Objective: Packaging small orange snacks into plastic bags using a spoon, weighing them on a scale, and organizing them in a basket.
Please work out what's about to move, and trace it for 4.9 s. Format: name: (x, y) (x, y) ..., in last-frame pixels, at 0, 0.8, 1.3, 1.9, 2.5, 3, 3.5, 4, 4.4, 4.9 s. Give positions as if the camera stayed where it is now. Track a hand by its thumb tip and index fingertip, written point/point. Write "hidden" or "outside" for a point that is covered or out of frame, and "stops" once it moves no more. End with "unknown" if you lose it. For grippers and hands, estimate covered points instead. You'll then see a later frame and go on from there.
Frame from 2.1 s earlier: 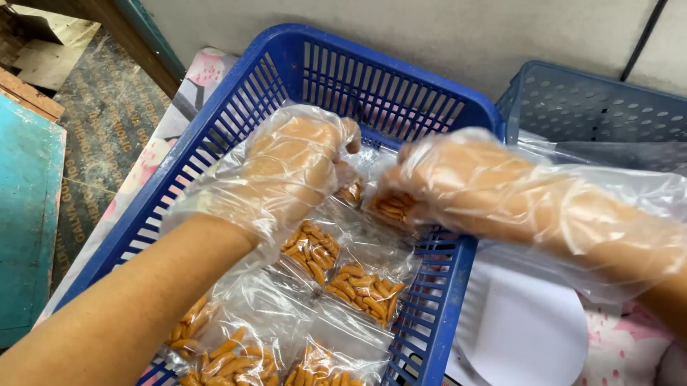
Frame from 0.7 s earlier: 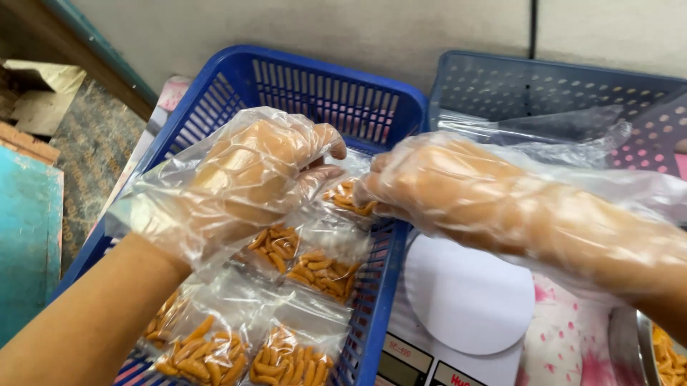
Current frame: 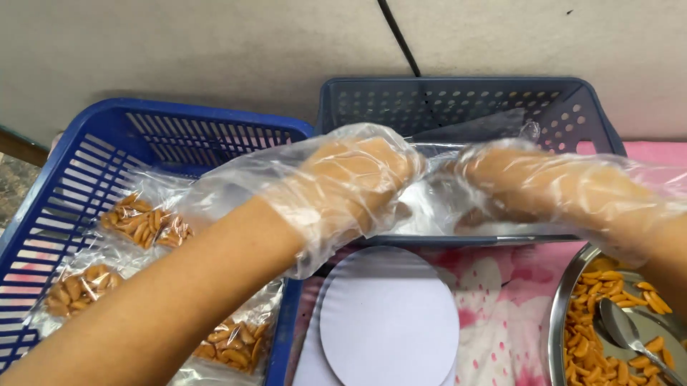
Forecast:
long clear plastic bag: (435, 188) (461, 186) (554, 188) outside outside outside outside outside outside outside
left hand: (406, 214)/(412, 176) (454, 186)/(454, 146) (544, 189)/(556, 191) outside outside outside outside outside outside outside
right hand: (460, 233)/(427, 173) (469, 154)/(457, 153) (551, 113)/(558, 110) outside outside outside outside outside outside outside

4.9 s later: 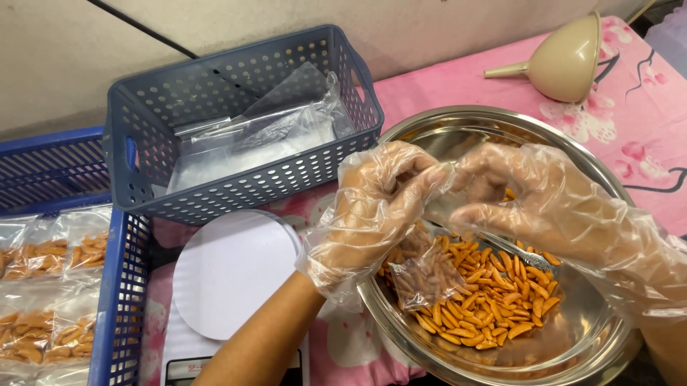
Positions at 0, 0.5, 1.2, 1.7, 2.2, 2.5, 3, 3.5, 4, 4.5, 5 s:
long clear plastic bag: (429, 241) (425, 238) (419, 235) (416, 227) (423, 233) (423, 240) (418, 236) (422, 235) (420, 230) (424, 223) (428, 222)
metal spoon: (488, 237) (488, 237) (488, 237) (488, 237) (488, 237) (488, 237) (488, 237) (488, 237) (488, 237) (488, 237) (469, 241)
left hand: (437, 171)/(439, 184) (428, 151)/(416, 174) (444, 178)/(435, 160) (415, 161)/(414, 151) (444, 175)/(427, 195) (449, 174)/(435, 206) (422, 179)/(412, 206) (452, 188)/(426, 204) (411, 184)/(417, 172) (414, 178)/(420, 165) (416, 177)/(419, 161)
right hand: (455, 217)/(451, 188) (469, 208)/(441, 212) (457, 201)/(431, 168) (462, 193)/(454, 179) (443, 222)/(436, 203) (440, 223)/(434, 206) (456, 223)/(448, 208) (461, 207)/(444, 202) (461, 221)/(451, 203) (487, 203)/(490, 171) (483, 251)/(488, 237)

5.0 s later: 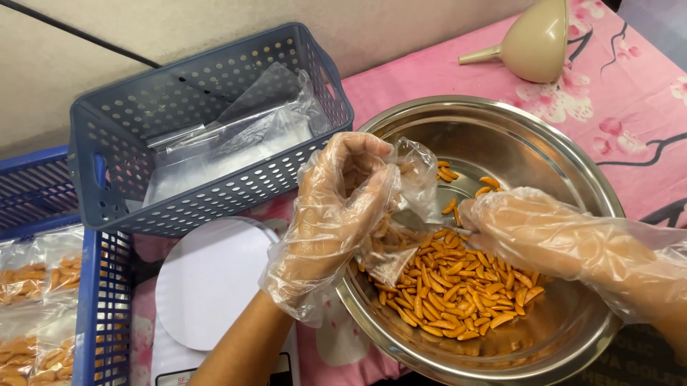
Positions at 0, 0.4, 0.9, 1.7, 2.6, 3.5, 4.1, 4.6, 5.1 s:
long clear plastic bag: (403, 217) (397, 218) (397, 228) (405, 221) (402, 226) (396, 217) (382, 213) (389, 211) (392, 221)
metal spoon: (456, 229) (481, 151) (483, 147) (485, 141) (468, 152) (472, 159) (419, 210) (481, 146) (450, 142)
left hand: (387, 172)/(390, 156) (390, 171)/(389, 152) (391, 175)/(391, 155) (387, 176)/(389, 155) (385, 180)/(389, 153) (378, 166)/(375, 140) (363, 163)/(354, 136) (373, 170)/(367, 138) (377, 171)/(371, 136)
right hand: (470, 238)/(474, 225) (547, 162)/(536, 128) (430, 211)/(420, 206) (526, 134)/(508, 138) (505, 133)/(496, 131) (554, 137)/(510, 127) (445, 205)/(427, 202) (531, 131)/(505, 133) (489, 133)/(481, 123)

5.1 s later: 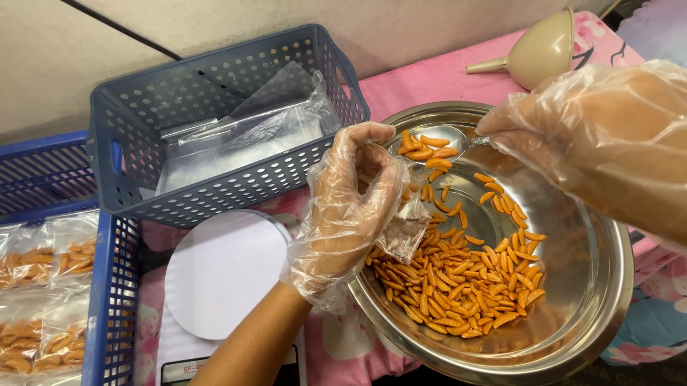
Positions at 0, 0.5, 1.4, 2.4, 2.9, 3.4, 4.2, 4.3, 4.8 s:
long clear plastic bag: (407, 217) (405, 217) (395, 201) (416, 195) (408, 196) (409, 195) (409, 194) (414, 192) (427, 188)
metal spoon: (467, 143) (456, 144) (412, 199) (491, 138) (459, 136) (473, 141) (429, 188) stops
left hand: (394, 167)/(391, 134) (393, 165)/(390, 134) (381, 156)/(372, 120) (391, 164)/(386, 130) (387, 161)/(384, 131) (386, 160)/(381, 128) (397, 161)/(389, 127) (405, 163)/(397, 130) (415, 160)/(400, 127)
right hand: (502, 137)/(493, 127) (500, 140)/(513, 150) (432, 197)/(422, 199) (537, 129)/(504, 125) (580, 111)/(489, 128) (509, 133)/(494, 135) (454, 219)/(451, 170) (427, 239)/(412, 161) (433, 186)/(400, 163)

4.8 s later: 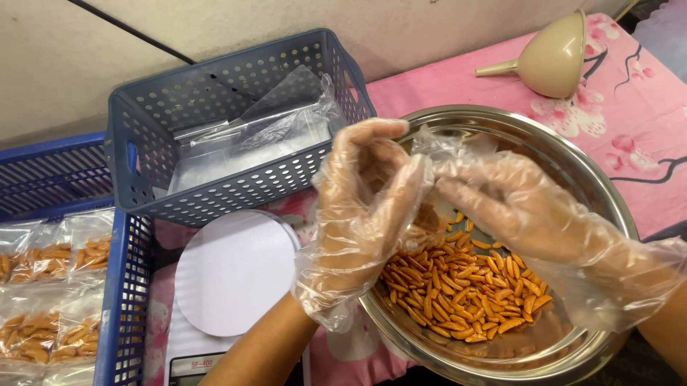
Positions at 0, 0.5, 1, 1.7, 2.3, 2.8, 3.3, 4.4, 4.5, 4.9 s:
long clear plastic bag: (432, 193) (476, 148) (409, 137) (452, 135) (377, 199) (372, 195) (361, 194) (392, 184) (400, 193) (432, 231)
left hand: (420, 165)/(405, 131) (445, 214)/(455, 219) (420, 163)/(423, 163) (431, 180)/(430, 164) (404, 183)/(409, 147) (348, 119)/(342, 151) (290, 93)/(298, 130) (269, 89)/(257, 101) (286, 93)/(252, 80) (452, 222)/(445, 178)
right hand: (439, 190)/(406, 167) (449, 115)/(424, 110) (405, 248)/(378, 237) (432, 214)/(401, 187) (414, 237)/(392, 246) (411, 275)/(392, 280) (443, 295)/(412, 305) (488, 210)/(462, 196) (487, 212)/(464, 195) (475, 217)/(449, 204)

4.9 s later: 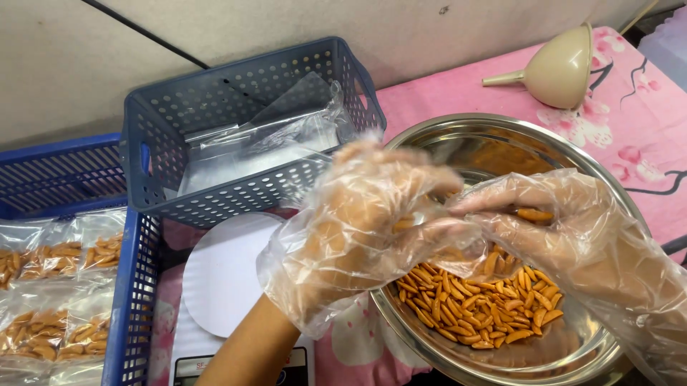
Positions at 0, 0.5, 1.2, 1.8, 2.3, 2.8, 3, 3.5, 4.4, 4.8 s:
long clear plastic bag: (440, 236) (427, 205) (432, 246) (427, 243) (424, 235) (432, 233) (432, 232) (422, 260) (461, 159) (441, 211)
left hand: (461, 226)/(455, 183) (407, 165)/(395, 174) (438, 199)/(425, 219) (446, 228)/(452, 219) (427, 229)/(432, 233) (424, 238)/(441, 220) (419, 214)/(421, 229) (431, 225)/(422, 243) (438, 199)/(449, 138) (436, 183)/(455, 165)
right hand: (482, 222)/(456, 210) (481, 200)/(475, 180) (466, 220)/(452, 203) (467, 212)/(457, 196) (479, 211)/(465, 198) (494, 213)/(471, 184) (492, 226)/(459, 202) (472, 249)/(460, 268) (493, 185)/(452, 192) (461, 232)/(423, 248)

